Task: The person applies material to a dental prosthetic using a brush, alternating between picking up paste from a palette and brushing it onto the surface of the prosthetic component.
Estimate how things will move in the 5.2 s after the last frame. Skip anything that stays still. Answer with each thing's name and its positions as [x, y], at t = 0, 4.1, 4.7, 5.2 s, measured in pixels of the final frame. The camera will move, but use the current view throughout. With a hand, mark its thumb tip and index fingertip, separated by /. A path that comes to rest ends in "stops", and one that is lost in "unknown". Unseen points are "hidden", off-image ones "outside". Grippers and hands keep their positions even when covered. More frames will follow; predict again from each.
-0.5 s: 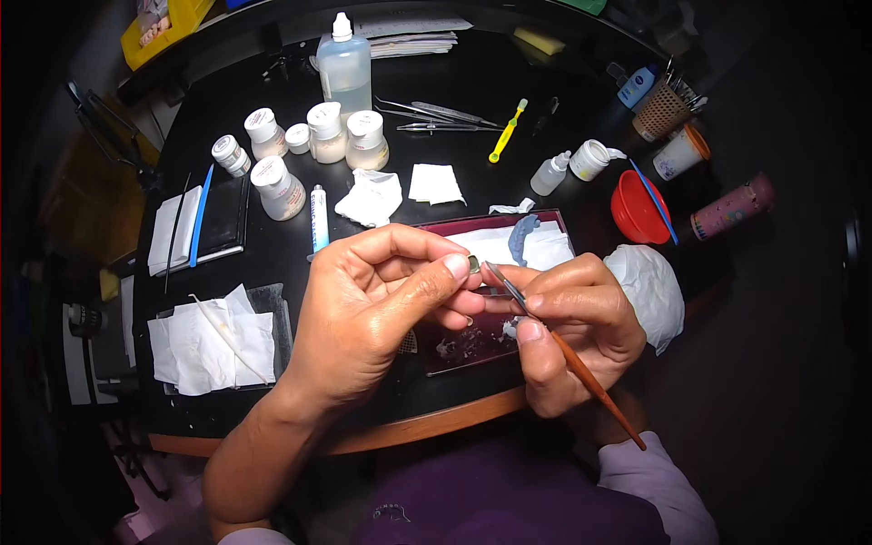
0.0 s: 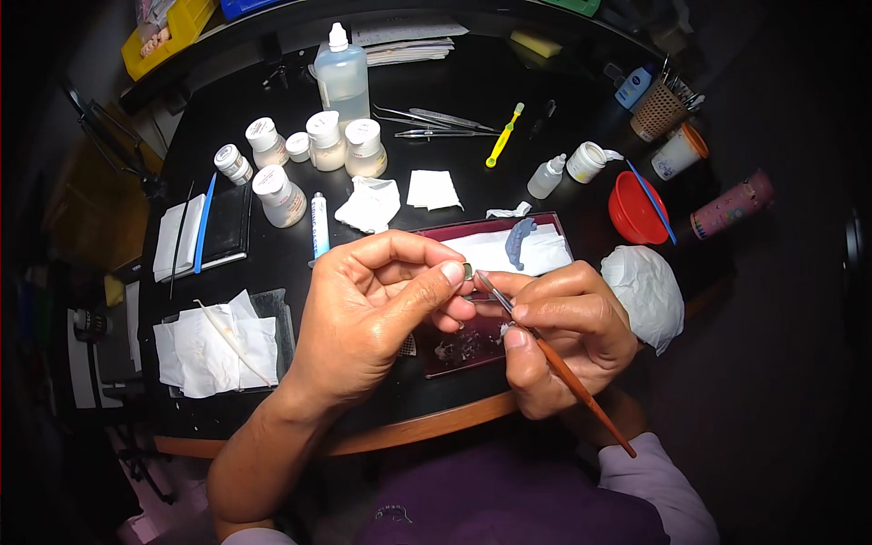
small dental crown: [467, 271] hidden [467, 276] [450, 251]
right hand: [512, 327]/[518, 309] [509, 329]/[519, 312] [513, 337]/[528, 322] [531, 330]/[545, 310]

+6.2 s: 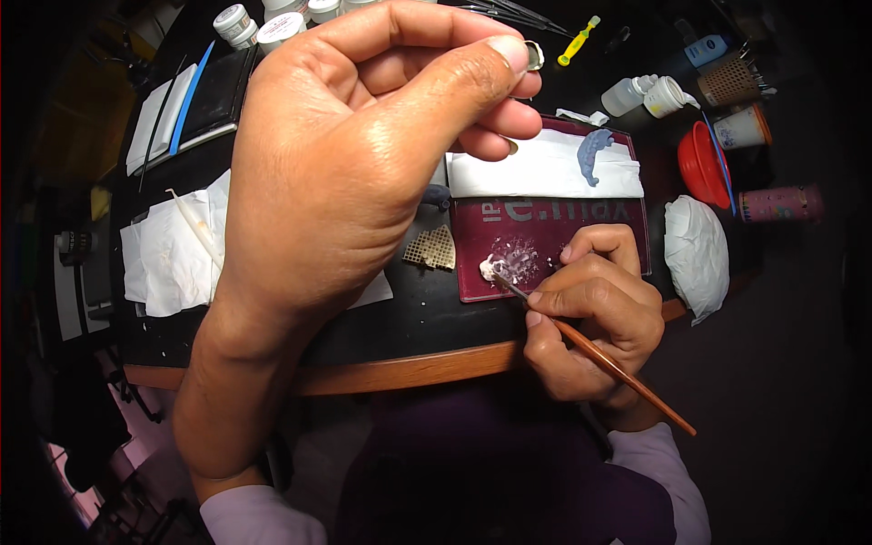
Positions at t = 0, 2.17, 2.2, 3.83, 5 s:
wooden-handled fine brush: [591, 350] [591, 356] [592, 355] [653, 307] [655, 308]
small dental crown: [533, 54] [541, 77] [542, 76] hidden [560, 150]
left hand: [469, 47]/[480, 41] [526, 64]/[526, 60] [527, 64]/[526, 61] unknown
right hand: [543, 314]/[545, 308] [540, 317]/[544, 310] [539, 317]/[544, 311] [598, 238]/[629, 225] [599, 246]/[633, 229]

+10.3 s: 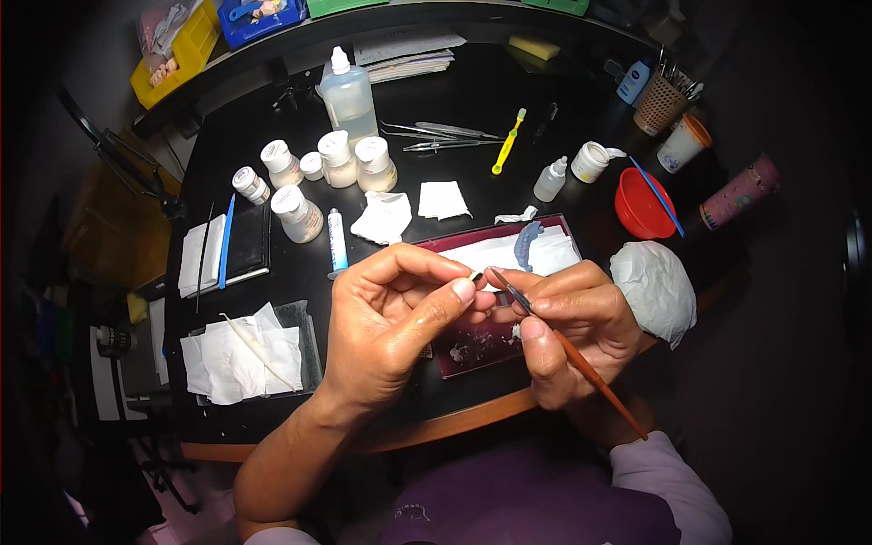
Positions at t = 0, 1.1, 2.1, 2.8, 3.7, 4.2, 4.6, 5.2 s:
wooden-handled fine brush: [570, 352] [574, 342] [558, 383] [573, 350] [561, 374] stops
small dental crown: [476, 277] [462, 275] [465, 300] [463, 280] [466, 298] stops
left hand: [463, 287]/[464, 275] [451, 290]/[442, 265] [460, 314]/[451, 291] [450, 295]/[449, 274] [454, 314]/[453, 287] stops
right hand: [527, 319]/[540, 303] [526, 316]/[530, 296] [517, 350]/[535, 341] [521, 323]/[534, 311] [522, 346]/[533, 339] [515, 349]/[527, 341] [515, 352]/[530, 344] [522, 347]/[538, 342]

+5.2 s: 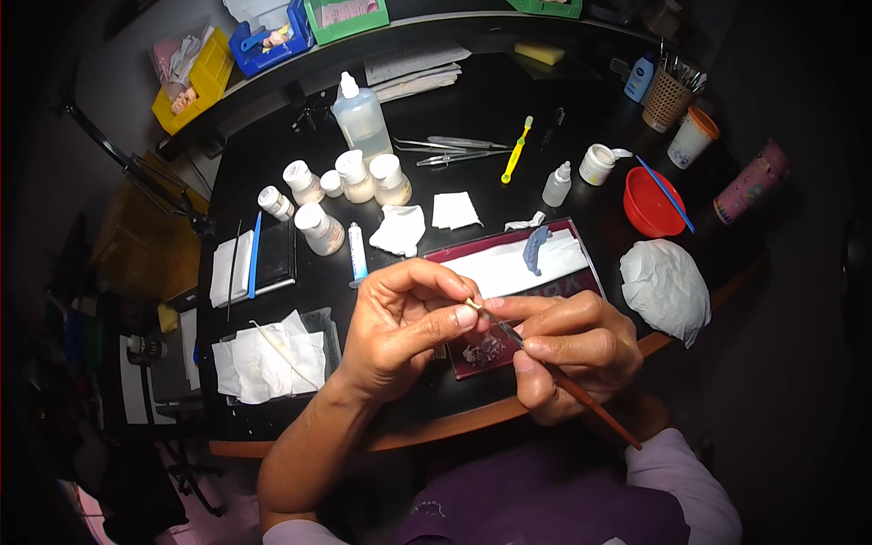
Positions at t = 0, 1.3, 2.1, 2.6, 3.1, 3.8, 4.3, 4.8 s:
wooden-handled fine brush: [559, 376] [695, 202] [606, 372] [595, 382] [711, 331] [548, 396] stops
small dental crown: [471, 304] [406, 235] [414, 232] [418, 235] [414, 237] [407, 248] [427, 242] [423, 247]
left hand: [460, 319]/[459, 295] [392, 248]/[397, 224] [407, 244]/[411, 226] [412, 254]/[415, 226] [404, 250]/[406, 230] [395, 263]/[406, 226] [383, 266]/[389, 241] [411, 267]/[415, 240]
right hand: [522, 346]/[531, 339] [668, 204]/[670, 207] [580, 363]/[587, 355] [581, 370]/[584, 357] [701, 310]/[695, 298] [524, 386]/[514, 377] stops

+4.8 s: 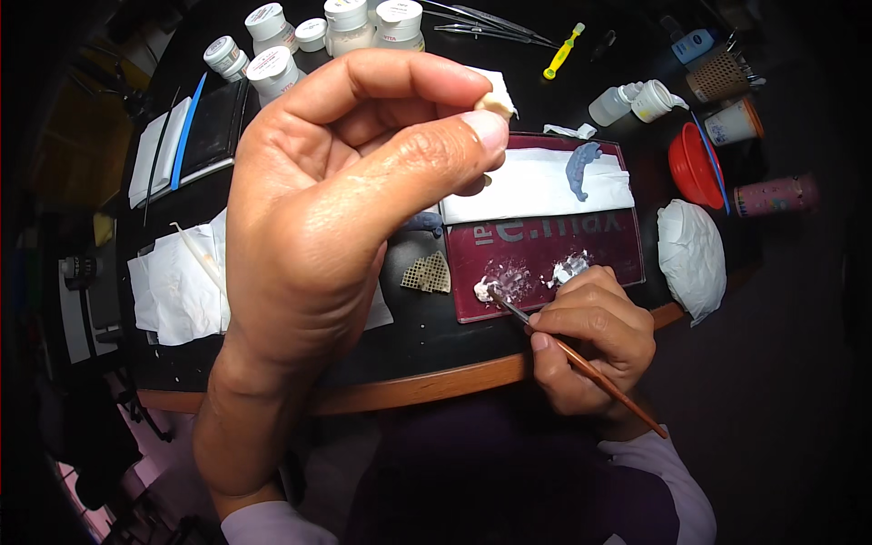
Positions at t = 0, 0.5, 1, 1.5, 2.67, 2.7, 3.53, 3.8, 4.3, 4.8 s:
wooden-handled fine brush: [576, 360] [597, 366] [681, 335] [663, 366] [656, 376] stops
small dental crown: [495, 106] [499, 115] [520, 167] [558, 227] [560, 227] [561, 228] stops
left hand: [467, 135]/[473, 92] [472, 140]/[480, 99] [501, 184]/[504, 140] [532, 247]/[543, 208] [534, 253]/[542, 212] stops
right hand: [544, 336]/[543, 325] [555, 345]/[554, 325] [630, 283]/[664, 249] [629, 307]/[657, 305] [616, 310]/[653, 312] [617, 310]/[654, 313] [622, 311]/[656, 314] [622, 312]/[652, 316] [611, 313]/[650, 312] [613, 316]/[652, 316]

